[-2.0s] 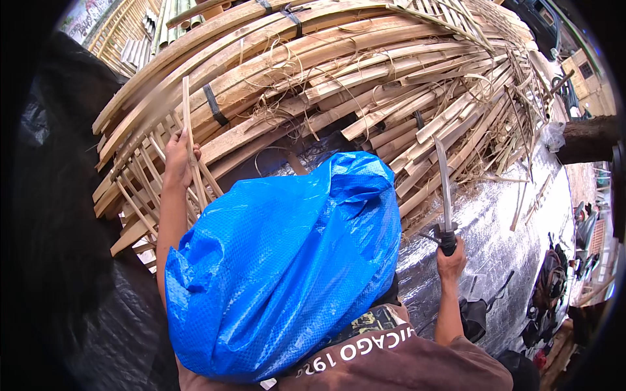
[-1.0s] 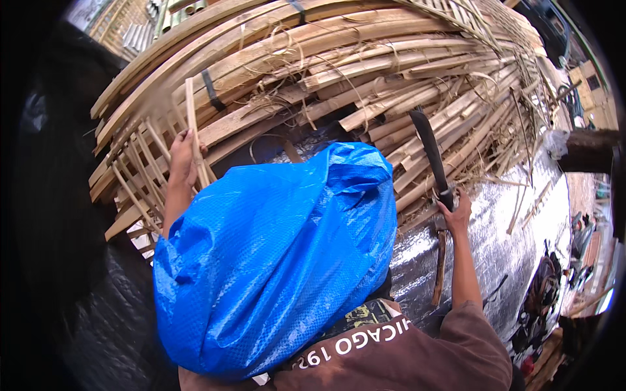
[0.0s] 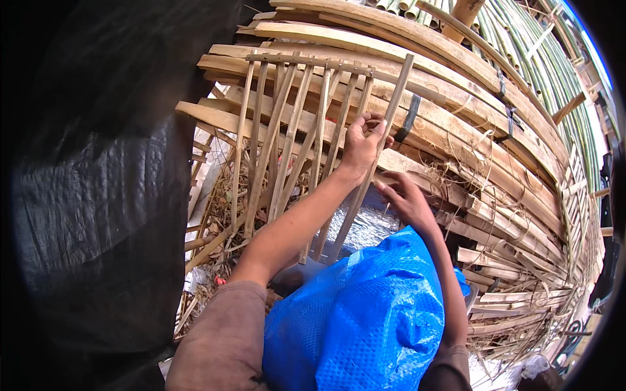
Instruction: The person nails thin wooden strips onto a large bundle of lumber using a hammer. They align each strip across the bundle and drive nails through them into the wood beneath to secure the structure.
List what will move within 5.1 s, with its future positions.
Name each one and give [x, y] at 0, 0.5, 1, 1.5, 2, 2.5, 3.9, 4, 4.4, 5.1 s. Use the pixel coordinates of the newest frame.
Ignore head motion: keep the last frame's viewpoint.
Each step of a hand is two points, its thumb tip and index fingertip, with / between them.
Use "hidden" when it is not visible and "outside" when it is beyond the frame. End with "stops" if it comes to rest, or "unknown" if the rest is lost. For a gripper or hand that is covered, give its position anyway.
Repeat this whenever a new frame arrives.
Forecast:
thin bamboo strip: [374, 161] [350, 178] [347, 180] [347, 182] [358, 174] [351, 169] [348, 160] [350, 158] [351, 158] [354, 154]
bamboo slat frame: [291, 142] [291, 142] [290, 142] [288, 143] [285, 129] [283, 121] [285, 127] [287, 125] [296, 116] [291, 115]
left hand: [383, 123]/[381, 119] [335, 179]/[335, 170] [289, 204]/[272, 183] [277, 196]/[266, 176] [255, 181]/[249, 156] [255, 164]/[252, 140] [260, 176]/[256, 149] [260, 175]/[256, 149] [293, 131]/[290, 109] [369, 79]/[372, 59]
right hand: [381, 185]/[384, 178] [346, 193]/[348, 188] [350, 180]/[349, 180] [342, 187]/[341, 188] [352, 183]/[350, 182] [345, 173]/[343, 177] [348, 153]/[346, 159] [350, 152]/[347, 156] [350, 154]/[348, 157] [348, 163]/[346, 166]

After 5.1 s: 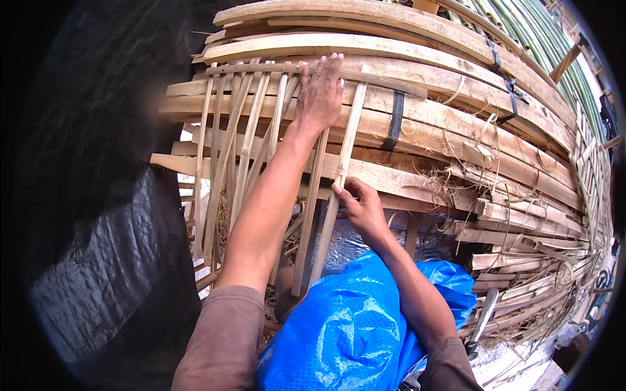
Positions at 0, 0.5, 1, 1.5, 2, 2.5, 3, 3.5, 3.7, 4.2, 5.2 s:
thin bamboo strip: [341, 176] [342, 174] [345, 173] [349, 174] [355, 175] [348, 175] [347, 173] [348, 178] [347, 177] [323, 147] [320, 128]
left hand: [341, 82]/[340, 57] [348, 86]/[338, 66] [355, 91]/[341, 69] [351, 86]/[351, 74] [353, 89]/[358, 71] [359, 91]/[354, 73] [369, 111]/[354, 72] [369, 118]/[354, 70] [367, 117]/[355, 68] [334, 91]/[338, 59] [340, 90]/[333, 54]
right hand: [336, 189]/[335, 190] [337, 188]/[338, 187] [341, 188]/[339, 189] [347, 189]/[342, 190] [350, 189]/[349, 193] [344, 190]/[341, 192] [342, 188]/[340, 189] [341, 198]/[343, 197] [338, 199]/[342, 197] [504, 273]/[506, 262] [427, 372]/[445, 373]

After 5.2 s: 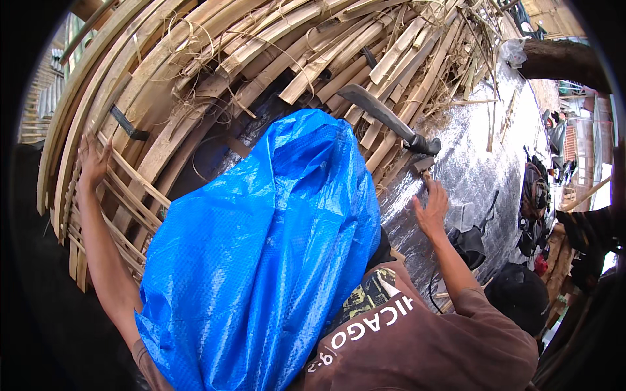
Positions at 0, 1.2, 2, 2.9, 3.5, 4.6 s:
thin bamboo strip: [132, 173] hidden [159, 172] [151, 170] [154, 170] [137, 173]
right hand: [418, 198]/[434, 182] [467, 203]/[467, 206] [112, 104]/[122, 96] [87, 129]/[92, 120] [88, 132]/[93, 125] [427, 212]/[442, 194]

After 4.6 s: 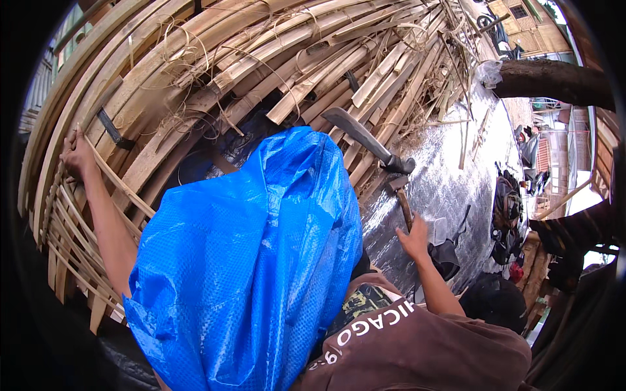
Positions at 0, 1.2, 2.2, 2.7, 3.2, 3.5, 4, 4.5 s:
thin bamboo strip: [117, 183] [144, 183] [142, 183] [138, 182] [138, 185] [136, 187] stops
hammer with wooden handle: [405, 208] [91, 123] [95, 133] [105, 116] [110, 119] stops
right hand: [401, 228]/[416, 210] [111, 135]/[125, 126] [97, 138]/[110, 127] [109, 123]/[123, 117] [115, 127]/[129, 120] [115, 130]/[128, 123] stops

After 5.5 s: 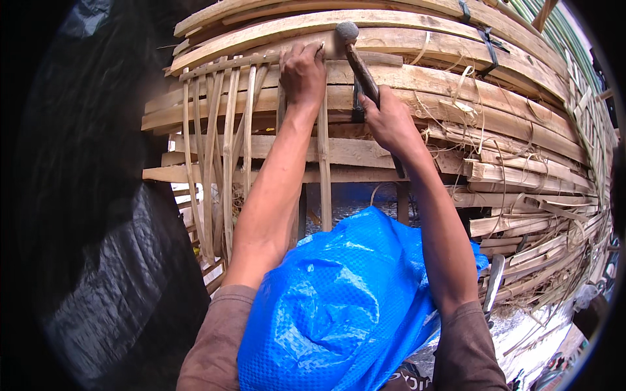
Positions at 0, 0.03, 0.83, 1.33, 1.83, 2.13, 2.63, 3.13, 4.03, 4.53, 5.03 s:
thin bamboo strip: [324, 145] [324, 145] [320, 143] [316, 144] [316, 139] [316, 141] [316, 138] [310, 136] [316, 139] [321, 142] [322, 145]
hammer with wooden handle: [368, 85] [368, 85] [366, 83] [362, 84] [356, 69] [344, 56] [365, 65] [369, 74] [363, 70] [355, 62] [353, 69]
right hand: [363, 95]/[377, 102] [363, 95]/[377, 102] [362, 96]/[375, 104] [361, 96]/[373, 104] [355, 80]/[366, 85] [348, 70]/[359, 71] [363, 74]/[374, 81] [368, 84]/[377, 92] [365, 83]/[373, 88] [358, 79]/[368, 81] [355, 82]/[367, 86]

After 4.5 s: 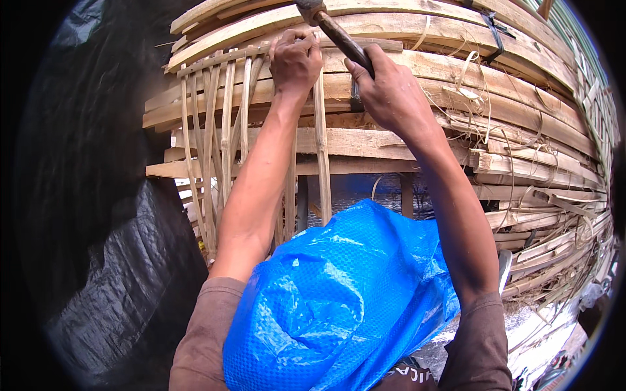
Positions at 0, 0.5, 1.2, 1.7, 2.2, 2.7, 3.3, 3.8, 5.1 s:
hammer with wooden handle: [350, 49] [341, 58] [335, 58] [377, 65] [379, 69] [394, 66] [447, 87] stops
left hand: [316, 41]/[314, 41] [318, 40]/[316, 38] [315, 38]/[306, 37] [316, 36]/[309, 36] [313, 32]/[304, 29] [317, 32]/[311, 31] [315, 34]/[308, 33] [314, 36]/[307, 37] [312, 31]/[301, 31]
right hand: [353, 65]/[365, 67] [351, 69]/[364, 73] [346, 71]/[361, 76] [377, 72]/[388, 82] [372, 76]/[387, 81] [390, 79]/[400, 84] [328, 112]/[342, 94] [315, 134]/[319, 108] [313, 134]/[316, 109]

